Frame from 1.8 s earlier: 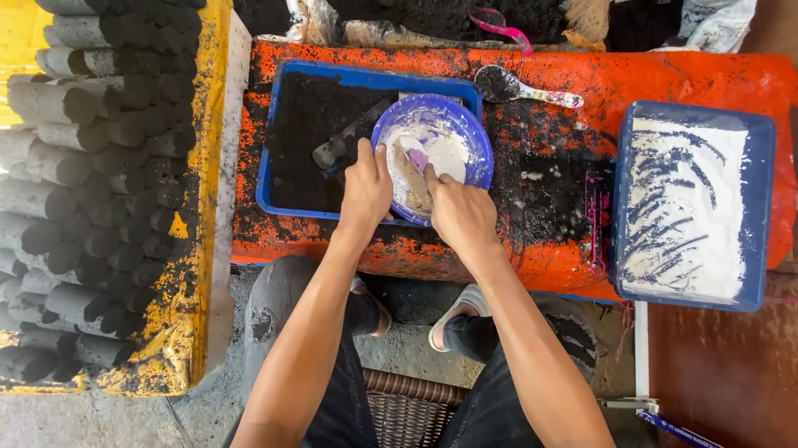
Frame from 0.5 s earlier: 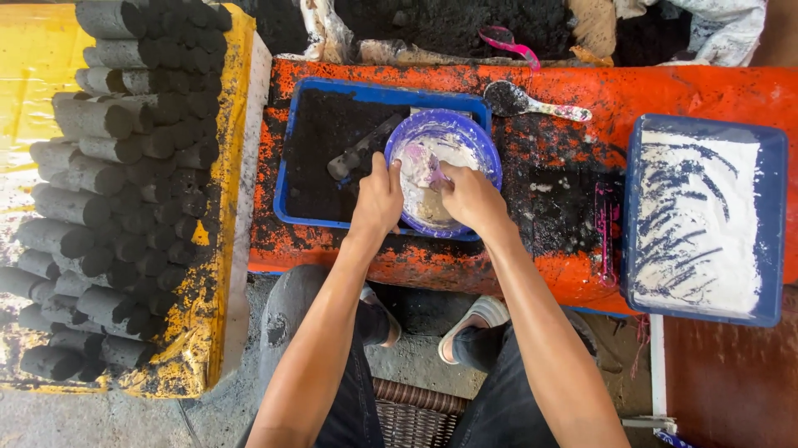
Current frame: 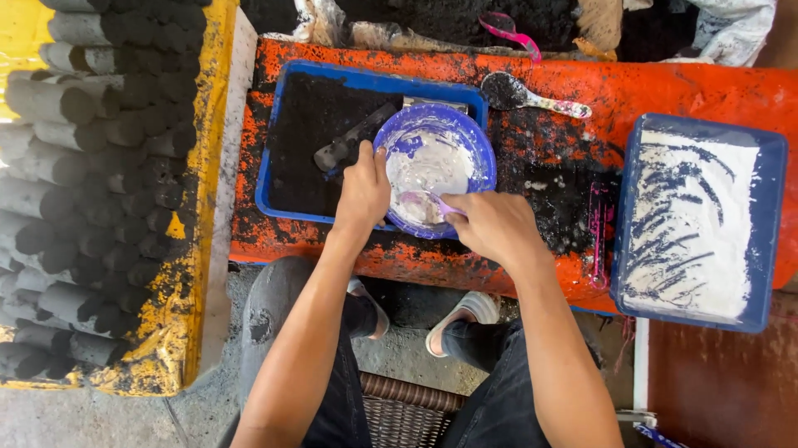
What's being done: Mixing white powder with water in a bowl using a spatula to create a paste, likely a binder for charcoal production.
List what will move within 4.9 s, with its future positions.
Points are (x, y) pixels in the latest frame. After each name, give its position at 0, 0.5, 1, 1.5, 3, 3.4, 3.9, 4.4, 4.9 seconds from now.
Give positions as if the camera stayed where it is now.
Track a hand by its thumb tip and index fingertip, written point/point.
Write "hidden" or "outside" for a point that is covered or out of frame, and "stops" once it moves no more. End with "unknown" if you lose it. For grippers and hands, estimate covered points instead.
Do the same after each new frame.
lilac plastic spatula: (446, 208) (437, 169) (429, 163) (443, 207) (461, 156) (455, 204) (439, 150) (457, 199) (450, 161)
right hand: (460, 216)/(448, 203) (442, 189)/(438, 176) (432, 179)/(429, 165) (451, 211)/(441, 202) (467, 177)/(458, 159) (467, 226)/(460, 218) (459, 164)/(446, 150) (475, 210)/(480, 218) (466, 180)/(461, 167)

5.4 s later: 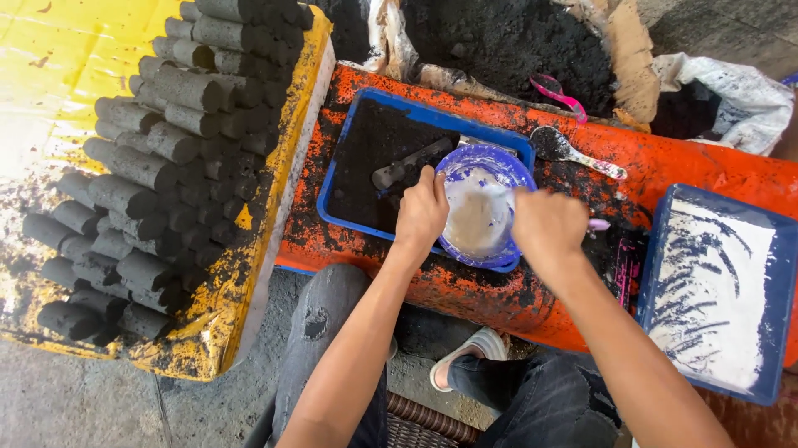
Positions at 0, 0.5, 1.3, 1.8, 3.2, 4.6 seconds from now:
lilac plastic spatula: (519, 202) (486, 238) (483, 234) (508, 202) (527, 202) (495, 236)
right hand: (528, 218)/(528, 217) (499, 257)/(487, 247) (496, 245)/(488, 241) (518, 221)/(517, 213) (527, 213)/(528, 204) (500, 246)/(496, 239)

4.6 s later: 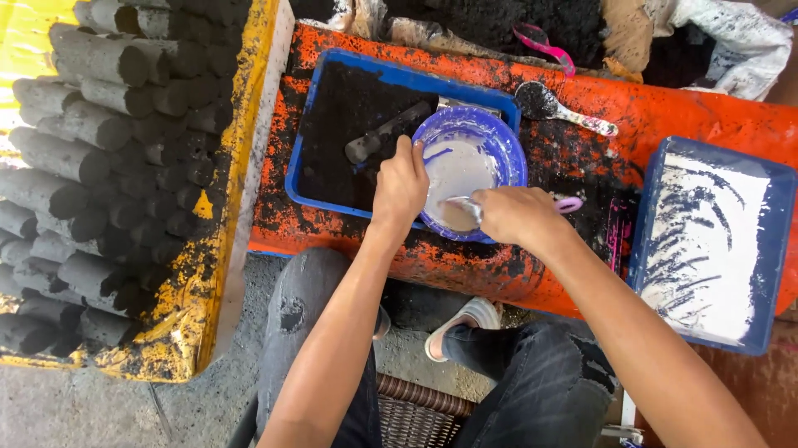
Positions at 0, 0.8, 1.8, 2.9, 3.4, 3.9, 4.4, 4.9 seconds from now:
round purple plastic bowl: (468, 173) (467, 171) (467, 172) (477, 164) (561, 188) (582, 206) (572, 206) (578, 203)
lilac plastic spatula: (479, 207) (472, 196) (500, 143) (491, 168) (600, 205) (626, 229) (598, 222) (619, 213)
left hand: (420, 144)/(417, 161) (419, 144)/(416, 151) (420, 145)/(417, 154) (421, 140)/(421, 154) (505, 170)/(497, 180) (534, 191)/(522, 195) (524, 191)/(515, 195) (526, 193)/(519, 198)
right hand: (484, 217)/(480, 210) (488, 201)/(482, 196) (506, 158)/(494, 148) (491, 188)/(494, 156) (597, 218)/(611, 204) (646, 234)/(664, 220) (597, 237)/(613, 238) (621, 230)/(620, 220)

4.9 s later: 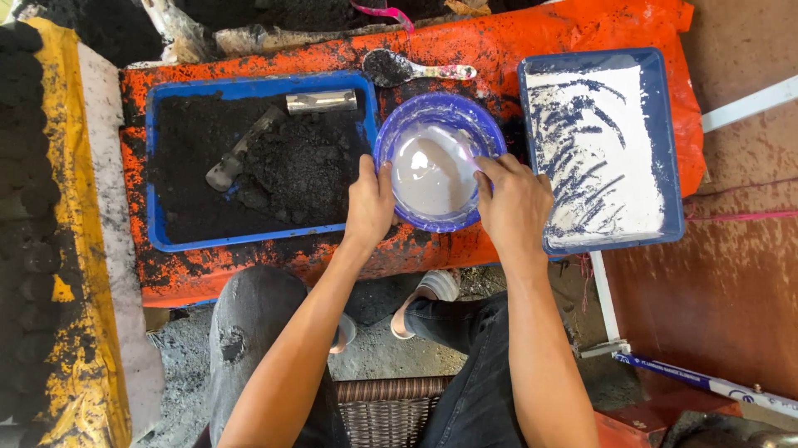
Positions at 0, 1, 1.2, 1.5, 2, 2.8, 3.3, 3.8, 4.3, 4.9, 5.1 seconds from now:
round purple plastic bowl: (440, 162) (442, 168) (433, 158) (375, 156) (369, 149) (337, 137) (333, 137) (318, 150) stops
lilac plastic spatula: (473, 159) (439, 210) (472, 178) (414, 167) (369, 158) (375, 138) (374, 155) (327, 196) (308, 161) (313, 175) (339, 177)
left hand: (386, 169)/(387, 175) (389, 175)/(389, 181) (374, 163)/(375, 170) (316, 160)/(322, 170) (301, 155)/(309, 167) (279, 147)/(289, 156) (272, 142)/(277, 156) (261, 150)/(265, 159) stops
right hand: (480, 175)/(477, 165) (459, 223)/(442, 213) (488, 197)/(470, 179) (441, 198)/(428, 179) (379, 180)/(380, 169) (381, 152)/(382, 148) (389, 166)/(384, 159) (350, 209)/(337, 201) (322, 180)/(313, 164) (329, 190)/(319, 177) (348, 188)/(342, 178)

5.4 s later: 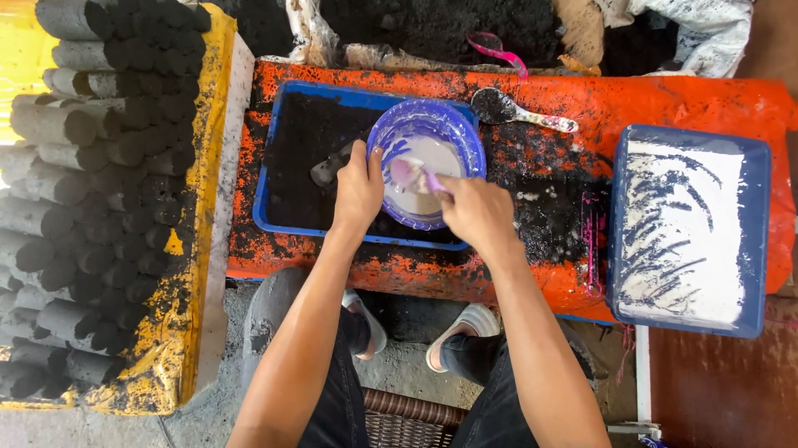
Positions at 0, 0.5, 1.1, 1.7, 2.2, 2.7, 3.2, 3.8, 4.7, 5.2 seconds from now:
lilac plastic spatula: (431, 182) (428, 191) (461, 160) (461, 164) (430, 209) (438, 185) (432, 180) (459, 178) (438, 179) (436, 153)
right hand: (440, 204)/(431, 189) (437, 205)/(433, 199) (458, 176)/(459, 169) (477, 189)/(463, 173) (437, 217)/(426, 206) (456, 199)/(444, 182) (436, 201)/(432, 191) (465, 203)/(457, 191) (443, 203)/(438, 194) (440, 171)/(440, 160)

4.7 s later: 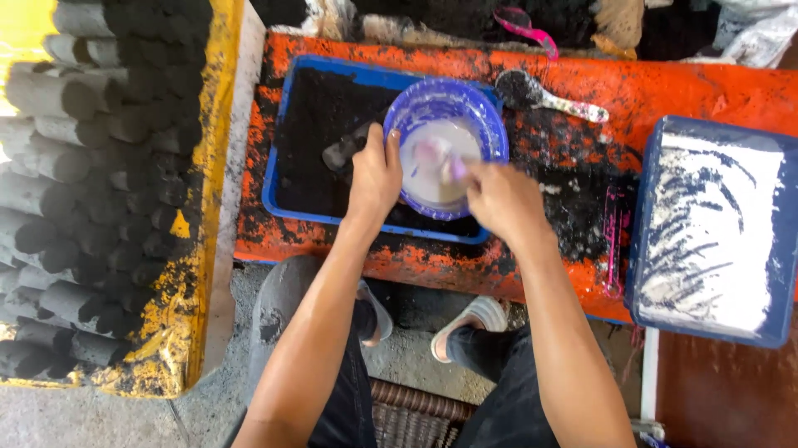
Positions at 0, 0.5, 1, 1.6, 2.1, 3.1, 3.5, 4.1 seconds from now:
round purple plastic bowl: (445, 148) (446, 152) (443, 151) (445, 150) (444, 150) (445, 150) (448, 148) (541, 158)
lilac plastic spatula: (456, 168) (456, 140) (471, 188) (444, 179) (463, 145) (468, 184) (483, 152) (567, 158)
left hand: (394, 138)/(392, 152) (392, 137)/(390, 144) (392, 138)/(391, 148) (393, 139)/(391, 147) (392, 139)/(393, 152) (390, 138)/(391, 148) (398, 136)/(395, 143) (476, 152)/(473, 168)
right hand: (461, 194)/(455, 184) (460, 160)/(459, 148) (480, 199)/(473, 191) (455, 196)/(448, 184) (476, 167)/(472, 145) (483, 199)/(475, 188) (488, 180)/(484, 167) (571, 188)/(570, 170)

